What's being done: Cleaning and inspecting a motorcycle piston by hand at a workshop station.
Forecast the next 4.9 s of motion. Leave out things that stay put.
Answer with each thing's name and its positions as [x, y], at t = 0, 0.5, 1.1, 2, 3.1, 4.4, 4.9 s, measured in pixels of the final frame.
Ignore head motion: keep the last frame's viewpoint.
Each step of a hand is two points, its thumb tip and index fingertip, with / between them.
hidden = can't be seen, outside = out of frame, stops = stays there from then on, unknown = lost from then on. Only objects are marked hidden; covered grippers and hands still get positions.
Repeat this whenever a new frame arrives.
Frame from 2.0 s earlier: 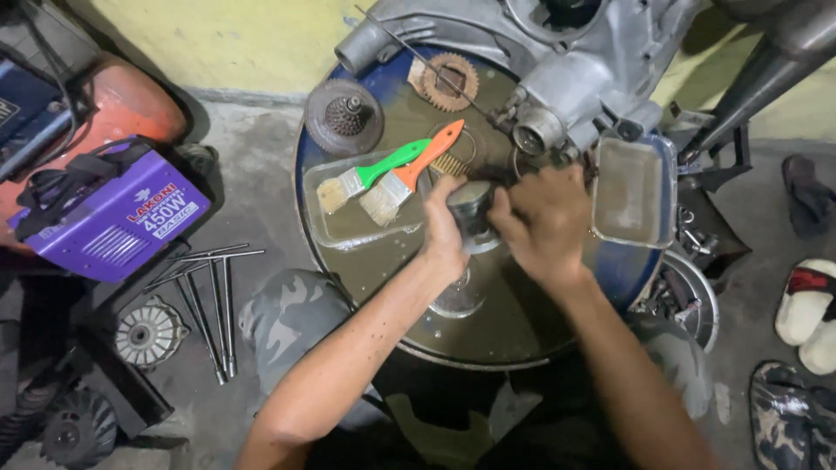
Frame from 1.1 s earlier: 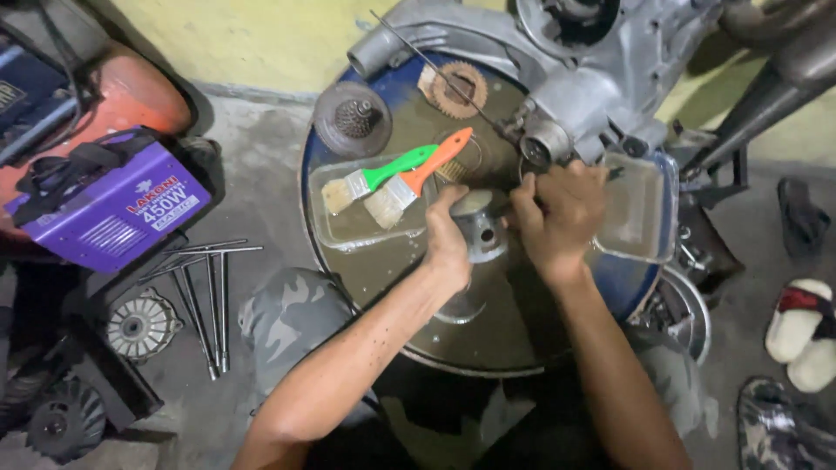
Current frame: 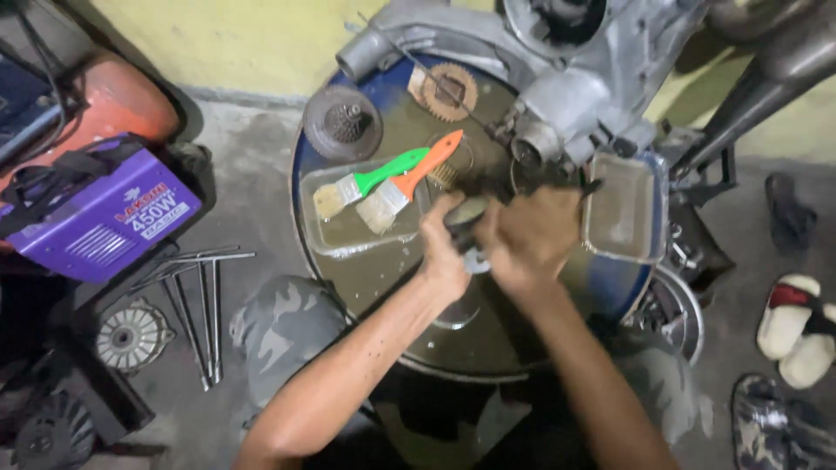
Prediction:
thin black-handled scrubbing brush: [529, 217] [560, 206] [528, 230] [560, 212] [564, 218] [545, 223] [539, 221]
right hand: [495, 200]/[499, 242] [531, 185]/[535, 233] [501, 209]/[509, 253] [535, 188]/[536, 231] [542, 186]/[536, 232] [510, 205]/[510, 252] [510, 202]/[504, 241]

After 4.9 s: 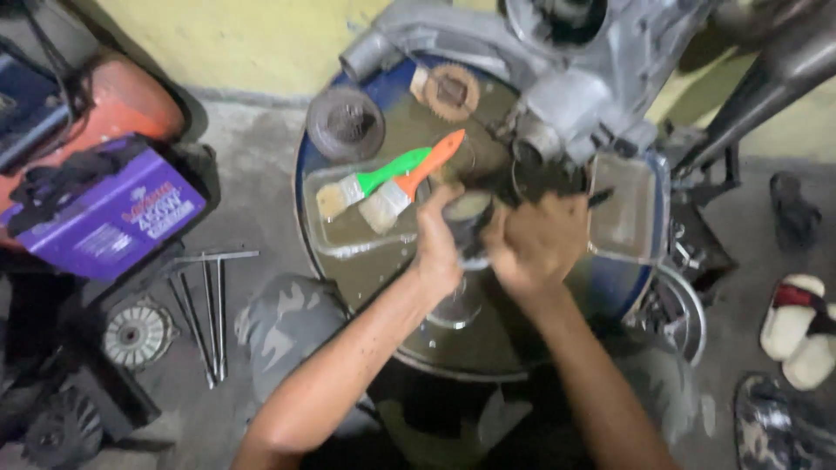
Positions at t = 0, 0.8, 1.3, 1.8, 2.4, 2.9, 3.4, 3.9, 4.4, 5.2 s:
metal motorcycle piston: [470, 228] [464, 228] [462, 227] [468, 229] [470, 232] [473, 234] [472, 242] [463, 205] [460, 209] [470, 223]
thin black-handled scrubbing brush: [539, 221] [535, 224] [529, 226] [537, 222] [540, 225] [551, 221] [570, 204] [547, 240] [541, 248] [544, 200]
left hand: [463, 182]/[470, 193] [445, 188]/[451, 197] [451, 184]/[466, 191] [450, 186]/[465, 193] [458, 187]/[467, 198] [461, 189]/[465, 200] [472, 196]/[465, 217] [455, 162]/[483, 185] [456, 176]/[480, 185] [473, 179]/[483, 190]
right hand: [512, 201]/[505, 239] [507, 202]/[505, 247] [498, 204]/[500, 255] [513, 196]/[511, 241] [513, 204]/[511, 244] [517, 201]/[515, 250] [559, 174]/[557, 223] [513, 237]/[510, 228] [519, 244]/[514, 244] [515, 190]/[522, 213]

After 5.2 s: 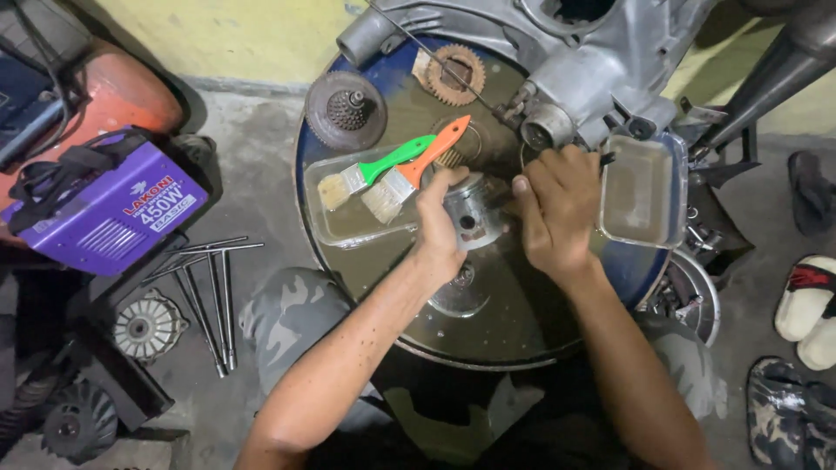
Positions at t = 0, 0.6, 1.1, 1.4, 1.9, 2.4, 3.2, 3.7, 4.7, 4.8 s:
metal motorcycle piston: [473, 211] [481, 198] [486, 209] [481, 185] [481, 182] [488, 181] [506, 179] stops
thin black-handled scrubbing brush: [551, 185] [565, 183] [567, 194] [573, 184] [585, 181] [572, 184] [569, 177] [580, 179] [590, 188] [594, 173]
left hand: [475, 165]/[485, 177] [521, 195]/[503, 167] [495, 193]/[512, 177] [470, 156]/[492, 149] [463, 159]/[475, 172] [492, 169]/[490, 161] [506, 189]/[493, 146] stops
right hand: [520, 176]/[527, 199] [524, 178]/[532, 200] [545, 159]/[553, 211] [569, 168]/[555, 165] [559, 175]/[561, 166] [553, 168]/[555, 192] [551, 159]/[559, 195] [564, 159]/[568, 190] [567, 167]/[566, 200] [583, 156]/[588, 199]

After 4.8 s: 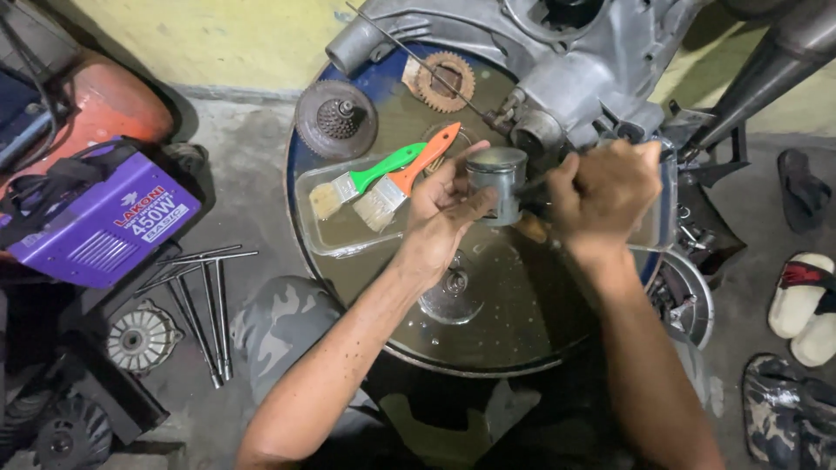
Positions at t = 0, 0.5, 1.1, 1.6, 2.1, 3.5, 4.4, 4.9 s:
metal motorcycle piston: [496, 185] [494, 185] [493, 184] [481, 175] [465, 189] [486, 179] stops
thin black-handled scrubbing brush: [581, 176] [584, 182] [583, 174] [575, 184] [565, 193] [573, 180] [563, 183] [551, 193]
left hand: [494, 193]/[481, 146] [489, 194]/[474, 147] [494, 191]/[477, 146] [482, 184]/[461, 143] [451, 168]/[470, 166] [482, 176]/[469, 142] [471, 184]/[459, 146] [473, 182]/[457, 138]
right hand: [570, 160]/[577, 202] [567, 158]/[570, 192] [564, 153]/[568, 191] [549, 167]/[549, 199] [535, 179]/[549, 221] [544, 171]/[548, 180] [524, 183]/[530, 198] [505, 208]/[511, 217]

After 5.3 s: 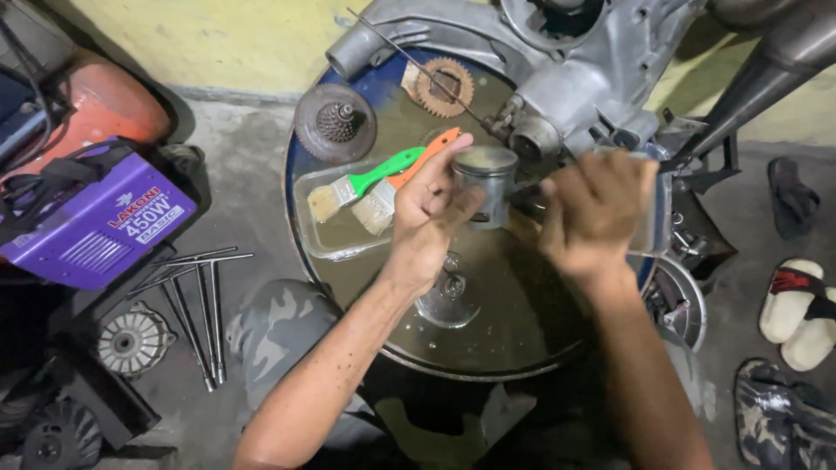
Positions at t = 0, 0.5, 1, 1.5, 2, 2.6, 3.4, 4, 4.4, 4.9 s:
metal motorcycle piston: [485, 185] [489, 191] [488, 191] [481, 190] [460, 196] [442, 207] [465, 227] [469, 239] [469, 233] [466, 230]
thin black-handled scrubbing brush: [588, 187] [588, 190] [572, 202] [550, 219] [532, 224] [508, 253] [544, 197] [538, 217] [556, 196] [540, 215]
left hand: [480, 193]/[463, 141] [481, 192]/[474, 143] [481, 192]/[477, 141] [472, 201]/[465, 152] [437, 185]/[452, 144] [422, 160]/[456, 178] [458, 187]/[474, 197] [467, 196]/[475, 207] [462, 189]/[473, 203] [454, 192]/[465, 205]
right hand: [545, 193]/[547, 203] [557, 188]/[558, 198] [525, 220]/[532, 209] [511, 237]/[509, 237] [495, 232]/[504, 240] [494, 263]/[489, 253] [513, 186]/[524, 223] [493, 214]/[512, 243] [514, 184]/[526, 223] [495, 213]/[513, 248]

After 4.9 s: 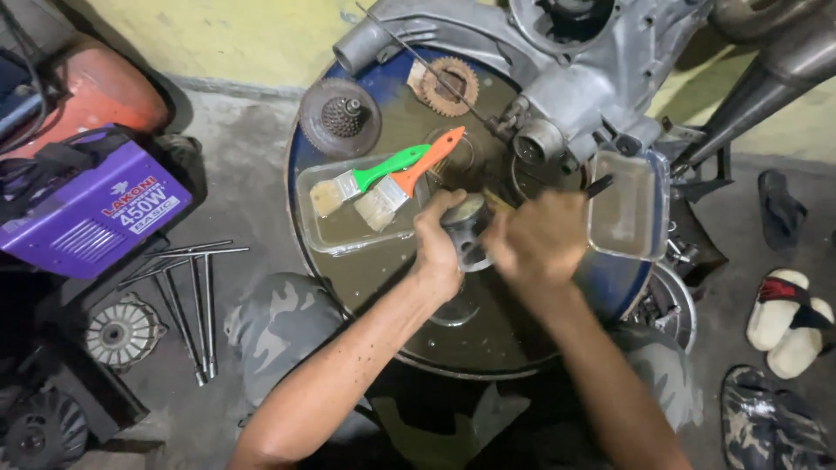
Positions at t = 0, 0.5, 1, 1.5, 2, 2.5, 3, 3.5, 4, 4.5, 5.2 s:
metal motorcycle piston: [468, 231] [468, 232] [472, 232] [501, 218] [508, 212] [512, 211] [511, 215] [513, 222] [505, 222] [504, 218] [497, 228]
thin black-handled scrubbing brush: [543, 218] [529, 227] [541, 218] [564, 207] [577, 208] [588, 203] [597, 186] [597, 198] [573, 202] [587, 208] [594, 200]
left hand: [458, 193]/[468, 206] [487, 207]/[478, 205] [468, 191]/[481, 204] [494, 186]/[510, 182] [494, 197]/[508, 175] [494, 194]/[506, 172] [499, 196]/[515, 171] [496, 200]/[520, 178] [480, 195]/[510, 177] [487, 199]/[506, 175] [479, 196]/[517, 187]
right hand: [499, 214]/[515, 250] [477, 223]/[489, 259] [507, 201]/[514, 246] [536, 187]/[536, 226] [553, 184]/[547, 231] [562, 176]/[556, 220] [586, 161]/[588, 205] [583, 167]/[571, 207] [559, 182]/[547, 221] [561, 183]/[547, 226] [579, 162]/[581, 211]

